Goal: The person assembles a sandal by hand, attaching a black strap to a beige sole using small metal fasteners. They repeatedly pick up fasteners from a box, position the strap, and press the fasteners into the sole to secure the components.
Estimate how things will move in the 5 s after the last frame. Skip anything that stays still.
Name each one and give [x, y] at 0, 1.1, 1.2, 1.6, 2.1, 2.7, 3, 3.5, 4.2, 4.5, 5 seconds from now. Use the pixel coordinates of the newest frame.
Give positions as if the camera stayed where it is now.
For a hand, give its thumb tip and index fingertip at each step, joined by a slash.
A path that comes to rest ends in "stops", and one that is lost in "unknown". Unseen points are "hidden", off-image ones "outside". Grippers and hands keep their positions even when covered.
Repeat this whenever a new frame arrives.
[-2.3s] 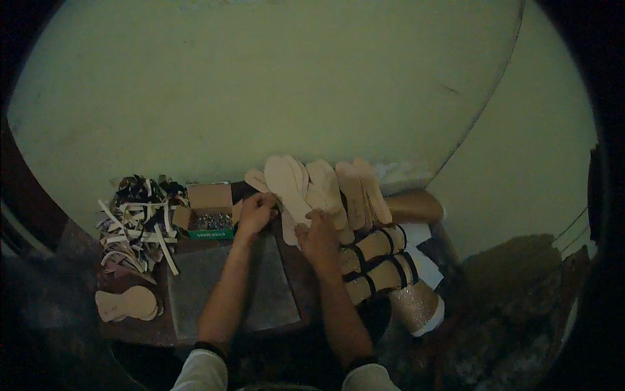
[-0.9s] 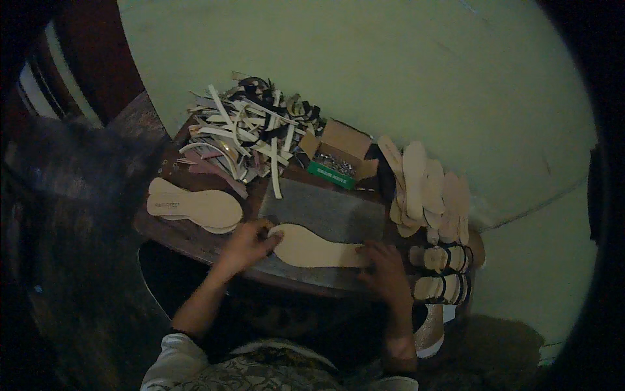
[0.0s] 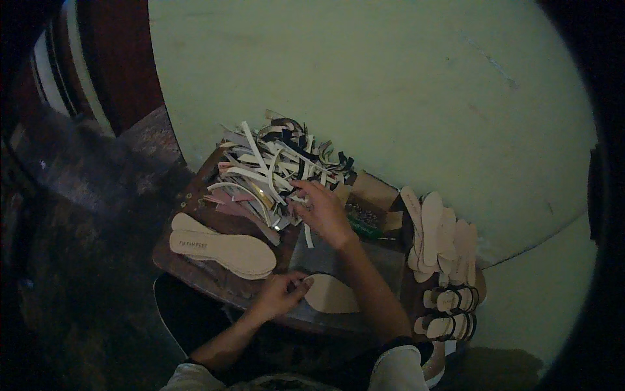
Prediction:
black strap: hidden [390, 255] [381, 263] [366, 268] [356, 253] [354, 255] [343, 239] stops
left hand: [312, 283]/[309, 281] [323, 286]/[322, 277] [322, 285]/[322, 277] [320, 286]/[320, 278] [317, 287]/[316, 278] [319, 288]/[319, 286] [314, 283]/[311, 283] stops
right hand: [297, 203]/[297, 191] [367, 255]/[363, 247] [357, 259]/[355, 253] [340, 273]/[339, 267] [333, 274]/[336, 272] [331, 282]/[335, 274] [375, 248]/[376, 242] [354, 209]/[356, 204] stops

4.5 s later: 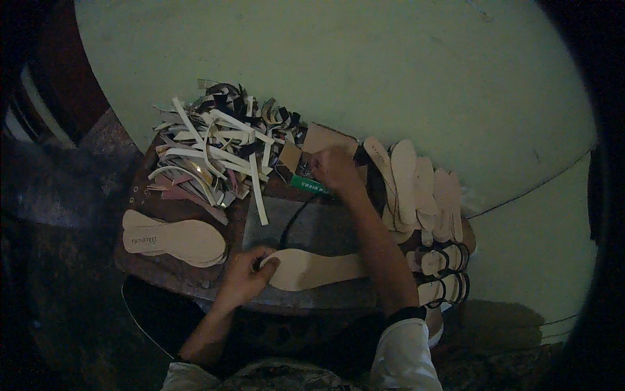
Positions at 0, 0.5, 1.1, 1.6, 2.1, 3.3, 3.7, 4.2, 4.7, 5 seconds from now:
right hand: [316, 169]/[318, 165] [316, 171]/[318, 167] [311, 170]/[313, 164] [316, 163]/[324, 161] [345, 229]/[344, 221] [295, 260]/[294, 253] stops

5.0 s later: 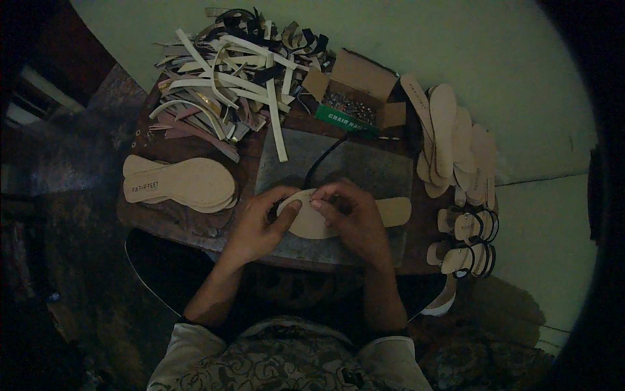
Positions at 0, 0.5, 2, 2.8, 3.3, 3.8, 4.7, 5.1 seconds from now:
black strap: [326, 151] [326, 152] [328, 223] [341, 210] [331, 221] [342, 217] [348, 205] [347, 205]
right hand: [317, 205]/[318, 199] [316, 203]/[320, 190] [319, 193]/[314, 187] [316, 196]/[311, 183] [316, 195]/[311, 188] [315, 196]/[312, 188] [309, 195]/[308, 187] [317, 187]/[311, 180]

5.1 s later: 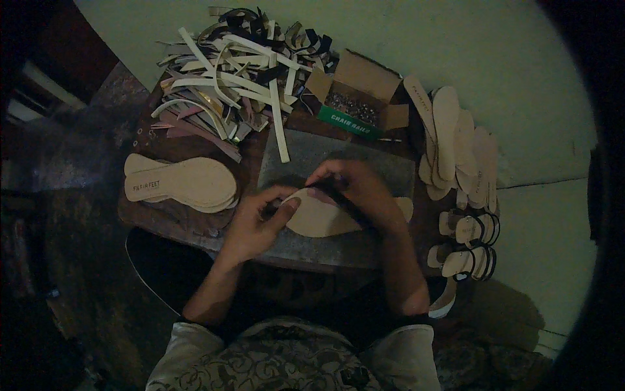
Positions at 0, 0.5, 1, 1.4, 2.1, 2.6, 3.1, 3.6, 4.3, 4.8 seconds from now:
beige sandal sole: [344, 212] [345, 192] [334, 146] [323, 121] [300, 118] [236, 169] [239, 173] [251, 187] stops
black strap: [350, 207] [336, 206] [303, 189] [302, 189] [321, 208] [314, 228] [314, 226] [316, 221] [318, 216] [316, 215]
small metal nail: hidden [301, 181] hidden hidden [294, 198] hidden hidden hidden hidden hidden
left hand: [298, 205]/[300, 196] [290, 194]/[288, 191] [275, 189]/[269, 184] [275, 194]/[265, 190] [303, 220]/[296, 195] [295, 213]/[293, 193] [296, 212]/[295, 194] [295, 209]/[291, 192] [299, 204]/[296, 191] [298, 203]/[296, 190]
right hand: [319, 189]/[313, 181] [348, 216]/[341, 199] [336, 223]/[341, 211] [334, 212]/[344, 195] [348, 210]/[357, 188] [331, 218]/[334, 197] [329, 210]/[331, 194] [331, 202]/[331, 189] [347, 105]/[349, 100] [343, 105]/[350, 101]

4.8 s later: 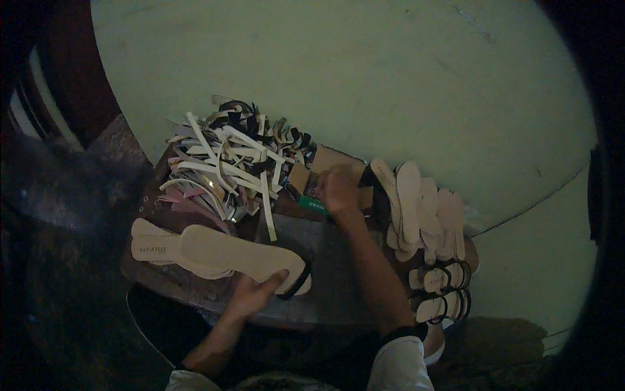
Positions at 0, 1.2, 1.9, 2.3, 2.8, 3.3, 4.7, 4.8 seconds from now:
beige sandal sole: [248, 258] [242, 265] [241, 268] [239, 268] [235, 267] [236, 274] [237, 280] [237, 280]
right hand: [320, 189]/[325, 184] [306, 269]/[307, 258] [305, 268]/[305, 258] [306, 265]/[305, 252] [303, 269]/[301, 256] stops

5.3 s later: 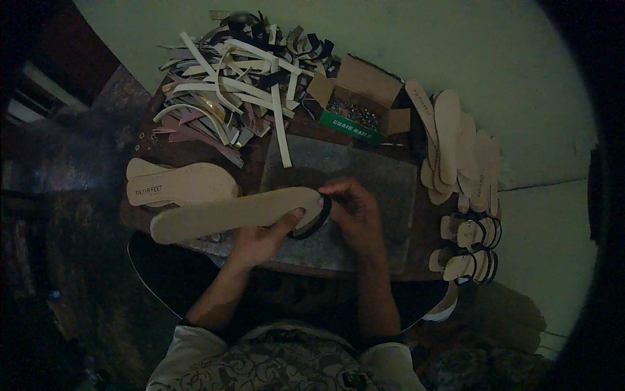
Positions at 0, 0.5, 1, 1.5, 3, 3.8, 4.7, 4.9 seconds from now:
beige sandal sole: [240, 212] [243, 199] [241, 203] [242, 206] [245, 195] [250, 191] [318, 212] [315, 206]
black strap: [319, 221] [315, 219] [317, 217] [318, 220] [317, 221] [321, 222] [371, 233] [368, 224]
left hand: [298, 214]/[296, 200] [298, 213]/[298, 198] [298, 213]/[295, 197] [299, 214]/[298, 199] [297, 211]/[297, 196] [298, 210]/[299, 194] [279, 193]/[285, 184] [274, 194]/[279, 186]
right hand: [325, 207]/[324, 191] [327, 201]/[325, 188] [326, 203]/[321, 185] [324, 205]/[321, 188] [320, 203]/[321, 191] [325, 203]/[324, 189] [378, 217]/[373, 205] [375, 215]/[372, 199]

